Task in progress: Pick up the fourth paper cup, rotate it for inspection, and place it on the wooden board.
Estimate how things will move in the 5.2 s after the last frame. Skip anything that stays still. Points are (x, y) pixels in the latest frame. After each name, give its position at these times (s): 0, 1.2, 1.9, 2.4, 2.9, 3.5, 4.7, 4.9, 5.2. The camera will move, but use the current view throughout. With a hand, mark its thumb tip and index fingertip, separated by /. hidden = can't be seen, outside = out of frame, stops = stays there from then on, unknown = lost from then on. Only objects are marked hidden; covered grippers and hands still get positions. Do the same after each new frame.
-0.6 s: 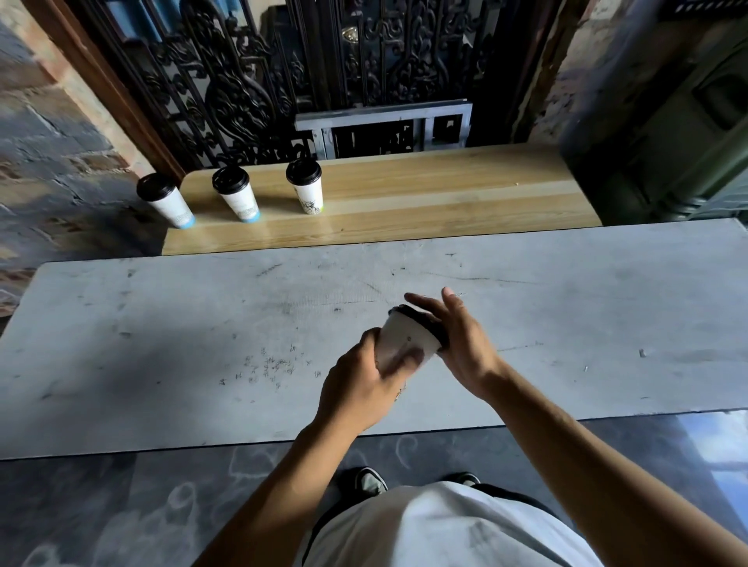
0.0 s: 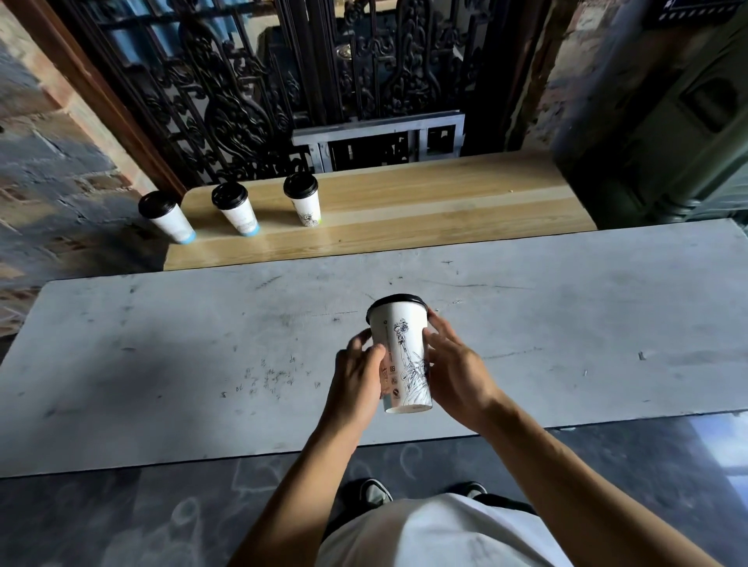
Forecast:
white paper cup with black lid: (401, 353) (400, 340) (396, 338) (396, 336) (400, 330) (398, 327) (404, 269) (388, 241) (379, 205)
left hand: (383, 341)/(388, 333) (368, 335)/(373, 318) (363, 349)/(374, 322) (390, 339)/(369, 327) (372, 333)/(373, 314) (378, 338)/(375, 322) (394, 296)/(387, 272) (394, 267)/(375, 245) (376, 226)/(374, 203)
right hand: (420, 332)/(409, 308) (422, 333)/(405, 327) (416, 342)/(408, 313) (428, 349)/(417, 307) (421, 343)/(405, 319) (429, 335)/(415, 309) (413, 296)/(410, 270) (397, 266)/(396, 246) (382, 226)/(383, 207)

